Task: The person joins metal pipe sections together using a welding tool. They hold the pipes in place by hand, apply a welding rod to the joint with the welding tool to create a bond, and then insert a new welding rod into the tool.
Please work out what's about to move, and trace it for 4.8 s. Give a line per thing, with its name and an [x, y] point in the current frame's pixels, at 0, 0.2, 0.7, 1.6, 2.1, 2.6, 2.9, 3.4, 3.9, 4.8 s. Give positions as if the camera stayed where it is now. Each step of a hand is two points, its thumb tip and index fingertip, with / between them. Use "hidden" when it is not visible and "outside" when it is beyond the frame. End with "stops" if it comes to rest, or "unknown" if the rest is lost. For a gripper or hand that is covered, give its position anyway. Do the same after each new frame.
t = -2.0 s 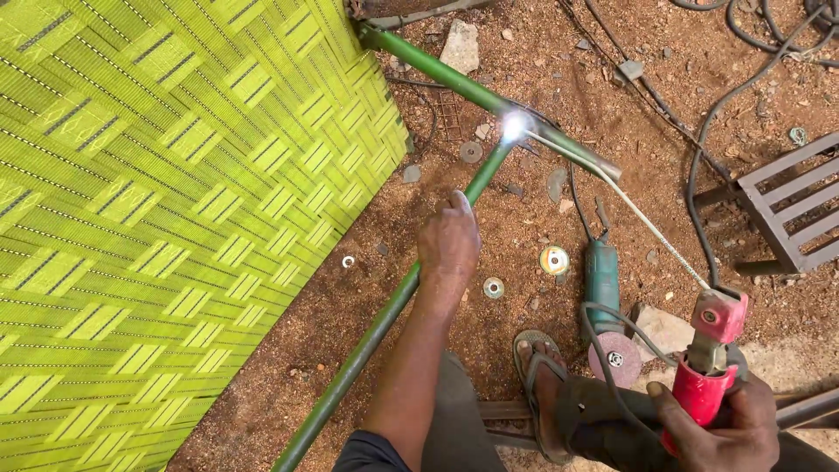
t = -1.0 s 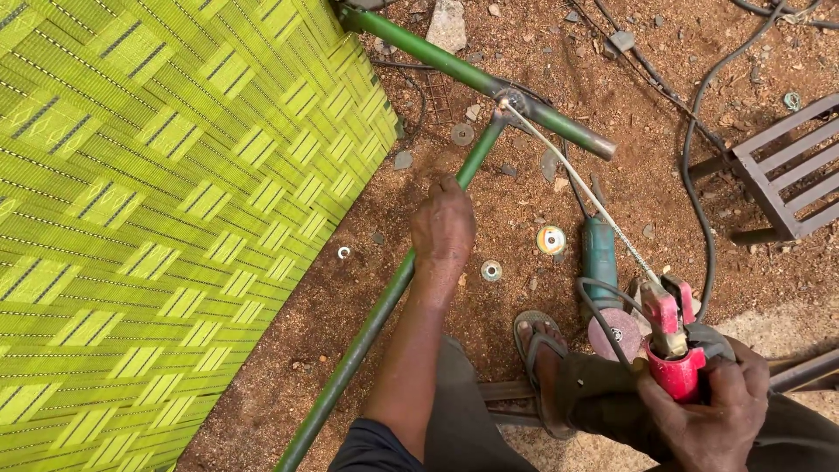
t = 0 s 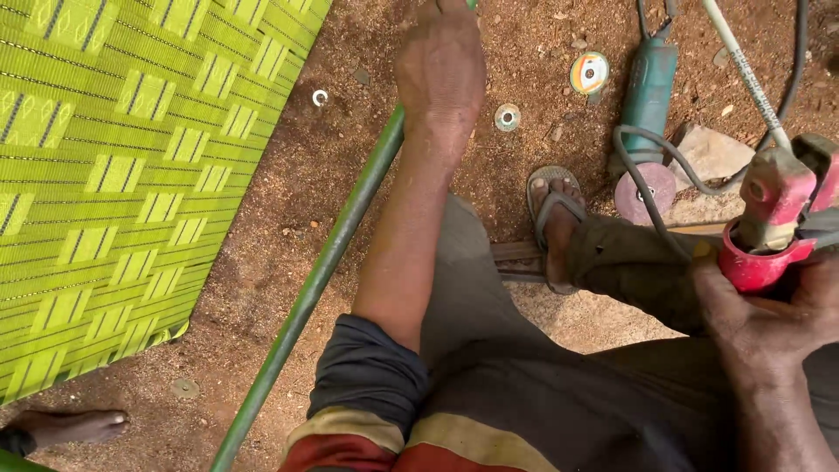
red electrode holder with welding rod: [768, 239] [763, 230] [752, 223] [773, 238] [750, 217] [752, 214] [751, 214] [751, 216] [761, 224] [758, 220]
left hand: [452, 19]/[443, 17] [457, 16]/[441, 6] [470, 18]/[453, 11] [465, 27]/[450, 20] [467, 31]/[448, 21] [470, 30]/[450, 23] [466, 28]/[447, 30] [472, 31]/[449, 23] [460, 36]/[446, 28] [465, 34]/[447, 27]
right hand: [709, 260]/[754, 245] [708, 251]/[747, 240] [705, 240]/[780, 234] [719, 244]/[791, 238] [711, 232]/[778, 216] [709, 234]/[782, 222] [712, 232]/[781, 224] [710, 237]/[785, 225] [717, 244]/[788, 236] [726, 240]/[786, 230]

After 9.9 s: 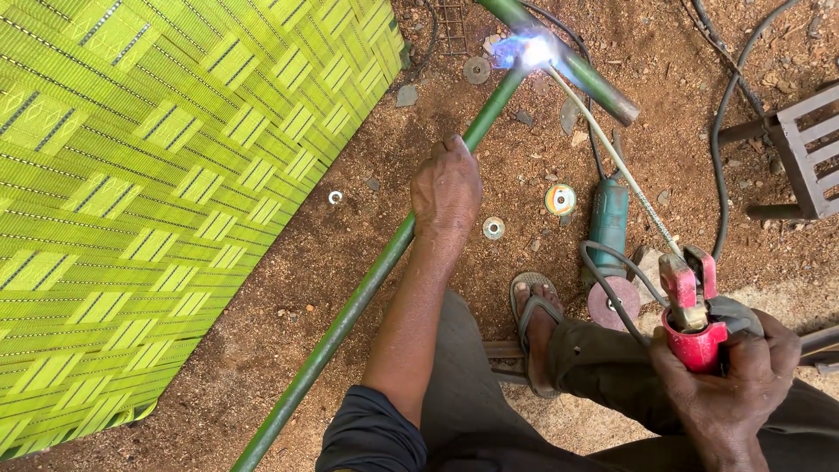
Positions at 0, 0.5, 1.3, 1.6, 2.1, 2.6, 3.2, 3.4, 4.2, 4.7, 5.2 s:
red electrode holder with welding rod: [692, 323] [692, 323] [749, 295] [715, 310] [706, 309] [697, 305] [681, 298] [680, 299] [715, 307] [703, 310] [696, 302]
left hand: [461, 153]/[444, 147] [467, 153]/[444, 148] [458, 146]/[443, 145] [454, 141]/[435, 140] [447, 129]/[434, 132] [452, 132]/[438, 123] [463, 138]/[439, 130] [462, 140]/[442, 137] [452, 137]/[434, 129] [456, 134]/[440, 129] [461, 136]/[439, 124]
right hand: [668, 335]/[717, 336] [666, 335]/[717, 337] [686, 324]/[731, 321] [672, 330]/[703, 324] [662, 325]/[695, 314] [660, 322]/[686, 313] [659, 311]/[698, 295] [656, 309]/[695, 295] [667, 319]/[697, 314] [663, 323]/[693, 312] [669, 315]/[697, 308]

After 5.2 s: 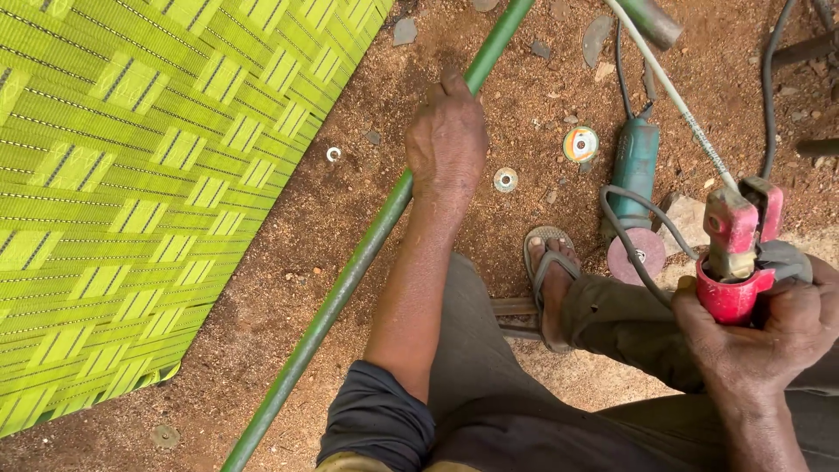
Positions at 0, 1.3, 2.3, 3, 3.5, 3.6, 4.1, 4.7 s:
red electrode holder with welding rod: [732, 269] [726, 271] [712, 270] [717, 273] [720, 272] [721, 271] [722, 273] [743, 278]
left hand: [466, 93]/[441, 81] [467, 90]/[445, 78] [470, 105]/[442, 90] [462, 110]/[443, 95] [464, 108]/[445, 97] [463, 109]/[445, 97] [465, 110]/[443, 94] [458, 91]/[446, 86]
right hand: [699, 283]/[732, 276] [685, 288]/[714, 283] [684, 285]/[739, 274] [695, 288]/[742, 287] [695, 289]/[745, 288] [694, 289]/[746, 288] [695, 288]/[747, 286] [691, 290]/[729, 275]

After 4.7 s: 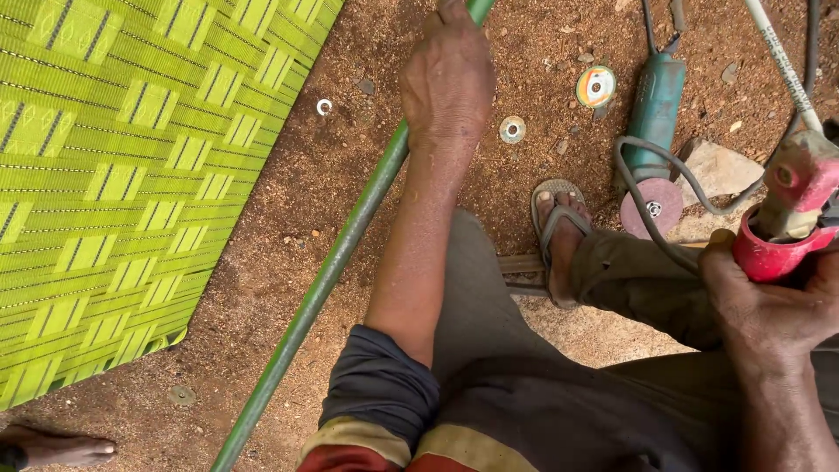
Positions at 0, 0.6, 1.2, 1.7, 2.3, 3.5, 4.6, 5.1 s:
red electrode holder with welding rod: [784, 228] [766, 213] [743, 208] [741, 207] [751, 213] [771, 220] [750, 220] [760, 225]
left hand: [462, 24]/[448, 19] [464, 24]/[442, 4] [467, 37]/[440, 25] [465, 40]/[438, 22] [471, 44]/[437, 21] [463, 27]/[446, 26] [464, 44]/[441, 30] [474, 40]/[448, 31]
right hand: [722, 243]/[767, 225] [718, 231]/[751, 220] [712, 227]/[762, 206] [711, 231]/[768, 218] [722, 236]/[777, 231] [719, 238]/[753, 225] [719, 238]/[778, 225] [725, 243]/[787, 237]

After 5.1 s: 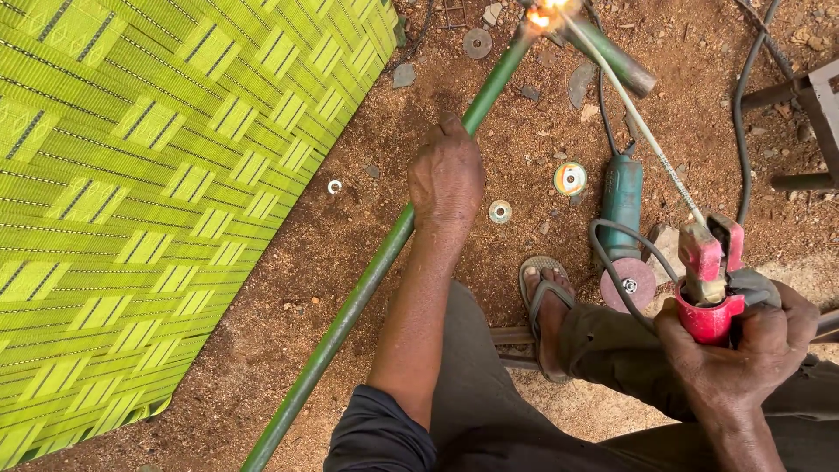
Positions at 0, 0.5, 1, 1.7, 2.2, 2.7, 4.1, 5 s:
red electrode holder with welding rod: [708, 295] [710, 293] [705, 289] [687, 284] [690, 281] [723, 285] [690, 277] [699, 280]
left hand: [465, 134]/[443, 126] [459, 135]/[444, 128] [457, 136]/[441, 122] [457, 138]/[437, 122] [464, 141]/[437, 123] [460, 117]/[442, 114] [461, 133]/[437, 118] [459, 136]/[437, 119]
right hand: [682, 310]/[730, 305] [675, 306]/[716, 299] [679, 306]/[718, 301] [666, 298]/[703, 293] [668, 296]/[710, 291] [676, 300]/[700, 295] [666, 298]/[709, 291] [678, 296]/[722, 291]

